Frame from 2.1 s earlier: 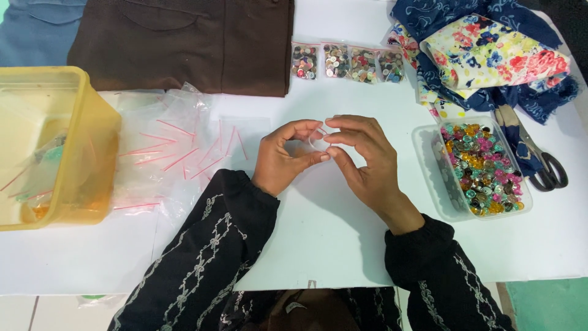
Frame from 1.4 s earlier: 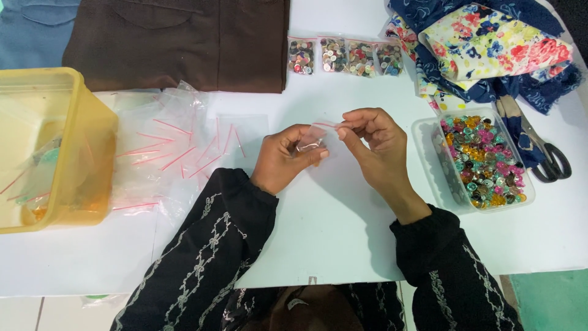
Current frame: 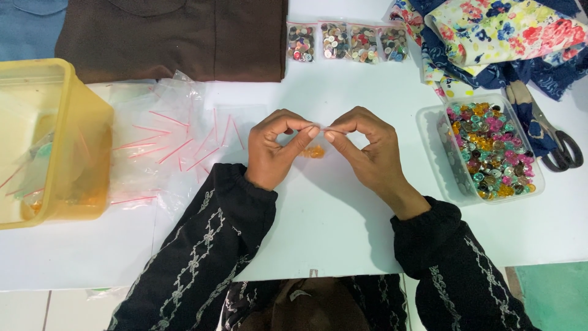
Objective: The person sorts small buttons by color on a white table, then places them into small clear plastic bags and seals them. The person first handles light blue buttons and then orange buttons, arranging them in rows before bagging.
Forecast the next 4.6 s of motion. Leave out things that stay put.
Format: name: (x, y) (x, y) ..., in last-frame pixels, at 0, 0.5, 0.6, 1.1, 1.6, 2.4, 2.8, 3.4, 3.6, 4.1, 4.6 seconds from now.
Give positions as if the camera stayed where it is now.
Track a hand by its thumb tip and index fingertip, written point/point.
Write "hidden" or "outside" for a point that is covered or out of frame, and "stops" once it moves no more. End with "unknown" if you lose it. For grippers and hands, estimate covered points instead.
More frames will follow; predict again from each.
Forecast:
small clear zip bag of orange buttons: (317, 141) (336, 118) (335, 115) (321, 125) (317, 116) (318, 116) (327, 127) (321, 134) (319, 135) (321, 138) (325, 136)
left hand: (316, 130)/(316, 127) (310, 123)/(314, 121) (305, 122)/(321, 114) (304, 119)/(323, 104) (316, 128)/(311, 105) (328, 146)/(323, 125) (320, 143)/(319, 120) (316, 127)/(317, 122) (313, 127)/(315, 122) (314, 128)/(317, 124) (323, 138)/(322, 130)
right hand: (328, 133)/(325, 133) (356, 110)/(352, 113) (348, 117)/(347, 113) (349, 111)/(346, 99) (334, 123)/(337, 114) (328, 129)/(328, 125) (329, 128)/(329, 121) (332, 127)/(331, 124) (328, 130)/(327, 125) (332, 128)/(331, 126) (335, 124)/(334, 121)

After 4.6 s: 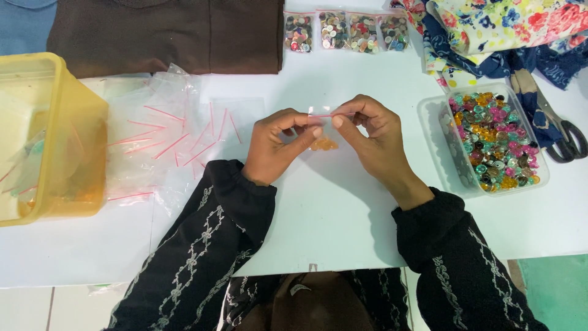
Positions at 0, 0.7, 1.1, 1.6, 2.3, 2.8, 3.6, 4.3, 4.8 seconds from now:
small clear zip bag of orange buttons: (323, 130) (326, 116) (332, 114) (312, 108) (320, 100) (322, 103) (318, 94) (314, 105) (314, 114)
left hand: (322, 132)/(321, 124) (322, 130)/(321, 124) (323, 137)/(321, 119) (323, 135)/(317, 106) (319, 133)/(313, 102) (320, 131)/(313, 104) (318, 126)/(313, 135) (317, 124)/(314, 123) (322, 130)/(319, 129)
right hand: (333, 118)/(332, 115) (331, 122)/(332, 110) (331, 119)/(332, 111) (322, 127)/(318, 111) (324, 125)/(326, 115) (322, 130)/(322, 124) (323, 127)/(327, 132) (322, 128)/(324, 127) (324, 130)/(326, 133)

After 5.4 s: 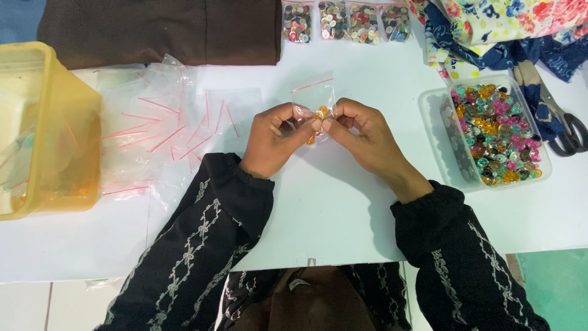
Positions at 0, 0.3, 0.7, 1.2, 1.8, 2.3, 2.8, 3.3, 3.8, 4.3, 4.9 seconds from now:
small clear zip bag of orange buttons: (314, 108) (317, 110) (318, 119) (319, 124) (321, 126) (321, 122) (318, 124) (327, 108) (317, 120) (326, 109) (325, 110)
left hand: (318, 122)/(315, 124) (319, 126)/(317, 123) (316, 118)/(313, 117) (308, 109)/(310, 110) (311, 112)/(310, 114) (307, 109)/(306, 113) (308, 109)/(307, 114) (324, 128)/(317, 96) (311, 110)/(320, 104) (279, 97)/(290, 63) (278, 121)/(286, 74)
right hand: (324, 124)/(326, 131) (326, 116)/(324, 114) (325, 121)/(324, 118) (327, 117)/(326, 113) (334, 111)/(328, 113) (339, 107)/(332, 105) (337, 110)/(331, 113) (336, 104)/(334, 104) (340, 101)/(342, 90) (344, 96)/(344, 99) (343, 96)/(344, 99)

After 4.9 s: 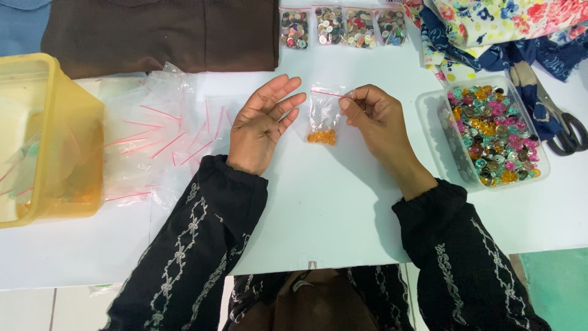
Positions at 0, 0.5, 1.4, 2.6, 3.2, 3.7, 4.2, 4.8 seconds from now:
small clear zip bag of orange buttons: (325, 115) (325, 117) (324, 120) (314, 131) (315, 129) (323, 115) (328, 116) (349, 87)
left hand: (278, 127)/(286, 81) (280, 122)/(264, 133) (292, 114)/(283, 86) (313, 122)/(310, 119) (311, 119)/(309, 118) (329, 145)/(319, 108) (327, 136)/(328, 116) (229, 86)/(287, 72)
right hand: (342, 101)/(344, 104) (341, 102)/(342, 105) (339, 105)/(339, 107) (326, 122)/(325, 116) (328, 120)/(328, 116) (330, 115)/(327, 107) (329, 114)/(328, 104) (356, 90)/(354, 91)

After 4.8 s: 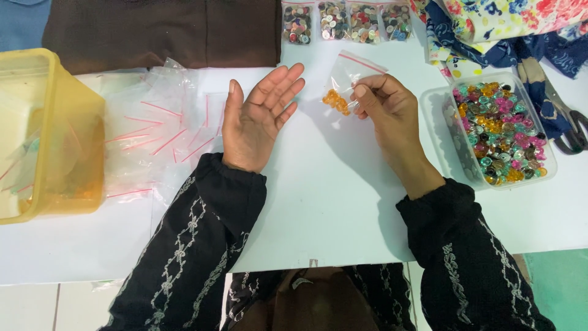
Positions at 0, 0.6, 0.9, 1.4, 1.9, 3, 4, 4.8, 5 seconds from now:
small clear zip bag of orange buttons: (351, 84) (343, 92) (331, 114) (319, 130) (340, 109) (320, 100) (320, 134) stops
left hand: (230, 82)/(288, 68) (270, 95)/(294, 78) (328, 140)/(322, 108) (318, 118)/(318, 115) (327, 134)/(319, 106) (304, 108)/(303, 85) (331, 142)/(326, 125) (327, 144)/(326, 113) (326, 140)/(326, 110)
right hand: (358, 87)/(357, 88) (350, 93)/(348, 94) (338, 105)/(334, 104) (327, 119)/(324, 118) (352, 94)/(345, 99) (335, 115)/(337, 106) (333, 110)/(333, 105) (334, 111)/(332, 99) (334, 113)/(333, 99)

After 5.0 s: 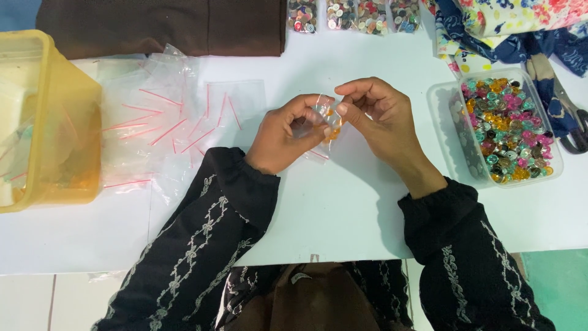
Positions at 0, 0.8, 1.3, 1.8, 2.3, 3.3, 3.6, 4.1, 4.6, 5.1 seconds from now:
small clear zip bag of orange buttons: (322, 127) (313, 93) (319, 117) (322, 127) (322, 128) (321, 124) (324, 119) (327, 101) (313, 96) (314, 86)
left hand: (330, 133)/(331, 103) (308, 102)/(296, 69) (317, 103)/(319, 97) (319, 105)/(319, 105) (319, 107)/(318, 107) (311, 104)/(314, 102) (314, 104)/(316, 92) (332, 132)/(322, 89) (318, 112)/(317, 89) (327, 120)/(320, 112)
right hand: (339, 105)/(339, 91) (333, 113)/(335, 83) (330, 113)/(328, 108) (337, 107)/(337, 107) (339, 107)/(337, 107) (341, 103)/(339, 105) (337, 109)/(338, 106) (332, 109)/(327, 98) (327, 117)/(327, 105) (329, 113)/(331, 111)

